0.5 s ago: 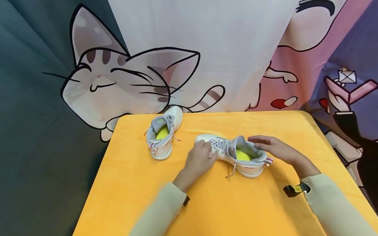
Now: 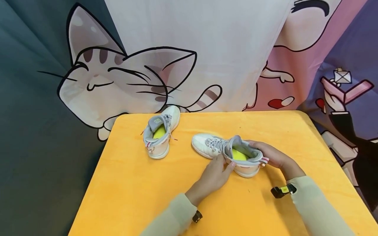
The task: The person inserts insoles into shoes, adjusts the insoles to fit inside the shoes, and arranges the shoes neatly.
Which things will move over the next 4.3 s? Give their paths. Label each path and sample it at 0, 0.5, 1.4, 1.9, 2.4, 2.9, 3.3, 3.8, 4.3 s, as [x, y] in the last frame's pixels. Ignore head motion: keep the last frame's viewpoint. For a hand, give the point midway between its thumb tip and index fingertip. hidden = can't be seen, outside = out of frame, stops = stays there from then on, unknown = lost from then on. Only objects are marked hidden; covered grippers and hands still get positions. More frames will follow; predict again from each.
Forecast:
white sneaker with yellow insole: [230, 154] [229, 150] [217, 134] stops
left hand: [231, 163] [230, 155] [210, 135] [208, 135] [203, 130] [172, 124] [144, 126] [148, 132] [150, 135]
right hand: [247, 143] [246, 144] [229, 133] stops

